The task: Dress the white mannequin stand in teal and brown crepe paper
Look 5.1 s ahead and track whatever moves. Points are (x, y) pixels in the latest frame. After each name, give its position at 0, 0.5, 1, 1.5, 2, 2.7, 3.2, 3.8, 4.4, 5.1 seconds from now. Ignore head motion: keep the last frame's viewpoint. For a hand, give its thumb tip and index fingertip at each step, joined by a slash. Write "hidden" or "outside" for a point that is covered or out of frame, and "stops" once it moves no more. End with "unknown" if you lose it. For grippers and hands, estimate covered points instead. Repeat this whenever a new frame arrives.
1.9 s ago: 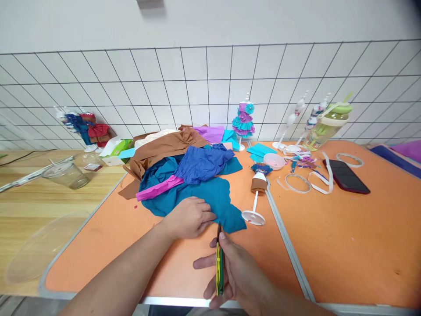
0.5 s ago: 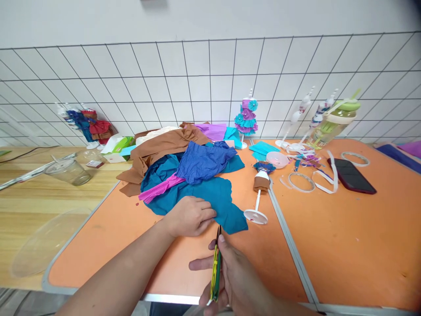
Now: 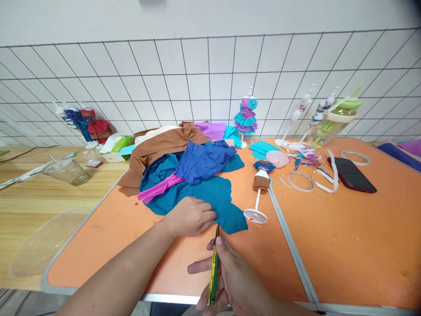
yellow-green thread snips: (214, 268) (215, 264) (219, 259) (223, 254) (224, 252) (226, 244) (214, 228) (220, 224) (216, 223) (232, 213)
large teal crepe paper sheet: (198, 193) (199, 194) (199, 194) (199, 193) (199, 193) (204, 200) (183, 189) (186, 191) (182, 191) (176, 190)
left hand: (215, 220)/(214, 219) (214, 221)/(212, 221) (216, 221)/(211, 223) (215, 225)/(214, 224) (215, 224)/(216, 223) (215, 188)/(212, 175) (186, 179)/(186, 169) (191, 186)/(194, 173) (186, 184)/(189, 171) (184, 181)/(184, 168)
right hand: (221, 237)/(210, 249) (222, 232)/(211, 244) (219, 224)/(214, 240) (221, 222)/(213, 235) (220, 222)/(214, 235) (226, 217)/(219, 226) (212, 212)/(204, 225) (219, 202)/(213, 215) (215, 208)/(209, 226) (230, 196)/(220, 209)

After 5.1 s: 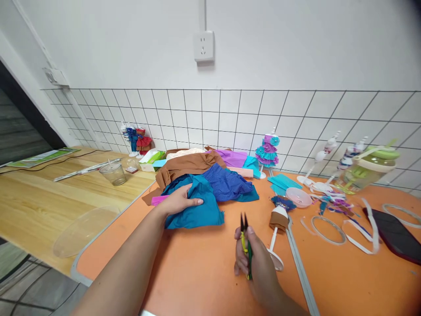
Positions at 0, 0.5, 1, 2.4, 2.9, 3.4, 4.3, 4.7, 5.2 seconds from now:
yellow-green thread snips: (246, 244) (232, 258) (230, 256) (235, 244) (237, 246) (235, 235) (237, 249) (248, 244) (233, 246)
large teal crepe paper sheet: (196, 207) (199, 209) (202, 211) (211, 213) (213, 213) (215, 213) (201, 207) (205, 210) (202, 214)
left hand: (205, 201)/(205, 188) (206, 203)/(208, 192) (208, 205)/(211, 193) (219, 216)/(221, 191) (220, 214)/(219, 181) (221, 216)/(222, 182) (212, 204)/(210, 189) (212, 211)/(212, 189) (215, 215)/(217, 188)
right hand: (246, 225)/(234, 237) (228, 236)/(221, 253) (228, 236)/(220, 253) (232, 228)/(224, 236) (233, 227)/(226, 237) (235, 225)/(229, 236) (239, 228)/(225, 242) (250, 230)/(237, 236) (231, 231)/(225, 249)

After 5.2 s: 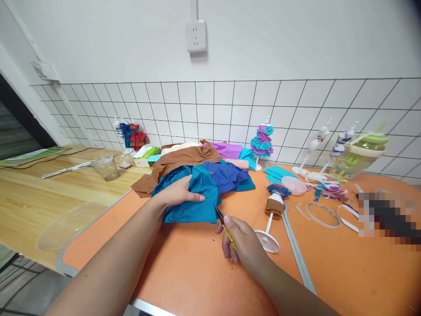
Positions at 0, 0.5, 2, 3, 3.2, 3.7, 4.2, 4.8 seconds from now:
yellow-green thread snips: (226, 230) (228, 241) (226, 227) (230, 241) (230, 240) (227, 231) (228, 221) (226, 224)
large teal crepe paper sheet: (195, 200) (197, 200) (203, 210) (202, 209) (202, 210) (203, 222) (205, 219) (202, 224)
left hand: (207, 199)/(211, 176) (209, 197)/(212, 174) (217, 205)/(221, 180) (216, 201)/(216, 171) (216, 204)/(217, 171) (219, 217)/(224, 180) (213, 198)/(220, 192) (215, 205)/(218, 204)
right hand: (224, 214)/(218, 234) (224, 214)/(215, 235) (225, 212)/(222, 229) (225, 213)/(222, 233) (226, 213)/(222, 234) (225, 212)/(226, 235) stops

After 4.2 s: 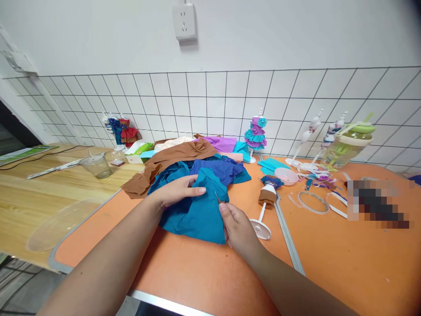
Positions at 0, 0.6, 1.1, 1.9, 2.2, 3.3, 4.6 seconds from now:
yellow-green thread snips: (221, 212) (220, 216) (220, 217) (223, 231) (222, 230) (220, 210) (223, 212)
large teal crepe paper sheet: (199, 212) (196, 217) (194, 217) (193, 221) (193, 221) (195, 224) (195, 228)
left hand: (206, 191)/(214, 185) (208, 197)/(212, 197) (207, 192)/(209, 193) (207, 197)/(209, 192) (207, 197)/(210, 191) (214, 195)/(211, 196) (220, 202)/(213, 205)

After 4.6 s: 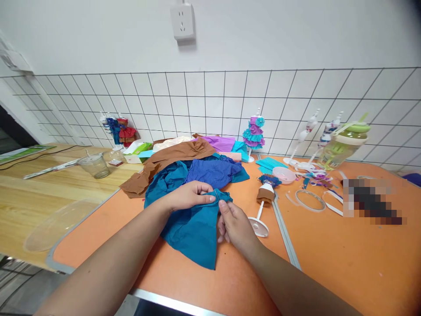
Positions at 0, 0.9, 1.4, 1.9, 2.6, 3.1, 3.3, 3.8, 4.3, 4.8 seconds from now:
yellow-green thread snips: (222, 211) (220, 211) (223, 203) (200, 234) (237, 200) (324, 175) (337, 181) (334, 186) (332, 185) (269, 188)
large teal crepe paper sheet: (194, 226) (193, 225) (188, 225) (185, 237) (186, 226) (194, 241) (201, 232) (203, 217) (207, 212) (203, 226)
small teal crepe paper offcut: hidden hidden (223, 198) (220, 211) (220, 200) (310, 175) (312, 182) (311, 190) (306, 188) (306, 188)
magenta crepe paper piece: hidden hidden hidden (182, 186) (182, 186) (182, 186) (182, 186) (156, 192) (159, 194) (159, 194)
left hand: (218, 201)/(212, 203) (216, 198)/(213, 202) (212, 202)/(210, 203) (210, 220)/(210, 216) (205, 197)/(211, 194) (189, 223)/(202, 210) (192, 229)/(204, 199) (201, 211)/(200, 191) (199, 232)/(208, 193) (214, 203)/(207, 192)
right hand: (219, 199)/(220, 217) (218, 200)/(217, 216) (223, 198)/(220, 212) (196, 243)/(206, 233) (230, 200)/(227, 197) (318, 178)/(321, 177) (321, 187)/(341, 179) (320, 182)/(339, 184) (324, 186)/(350, 174) (262, 191)/(262, 183)

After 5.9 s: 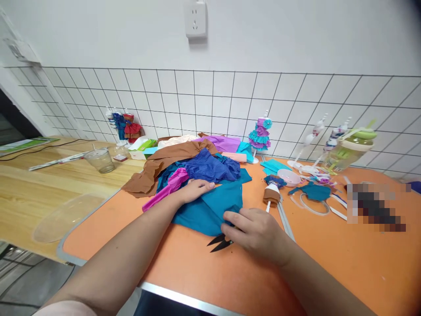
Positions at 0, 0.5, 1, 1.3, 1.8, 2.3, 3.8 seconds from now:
yellow-green thread snips: (222, 241) (225, 238) (229, 234) (228, 228) (245, 213) (259, 200) (236, 206)
large teal crepe paper sheet: (209, 207) (211, 179) (210, 179) (213, 183) (220, 186) (223, 178) (217, 172)
magenta crepe paper piece: (168, 188) (159, 185) (157, 188) (161, 186) (157, 181) (165, 177) (164, 168)
left hand: (216, 187)/(215, 191) (200, 163)/(202, 162) (198, 162)/(200, 157) (203, 167)/(203, 159) (215, 181)/(211, 165) (223, 177)/(240, 184) (235, 190)/(232, 192)

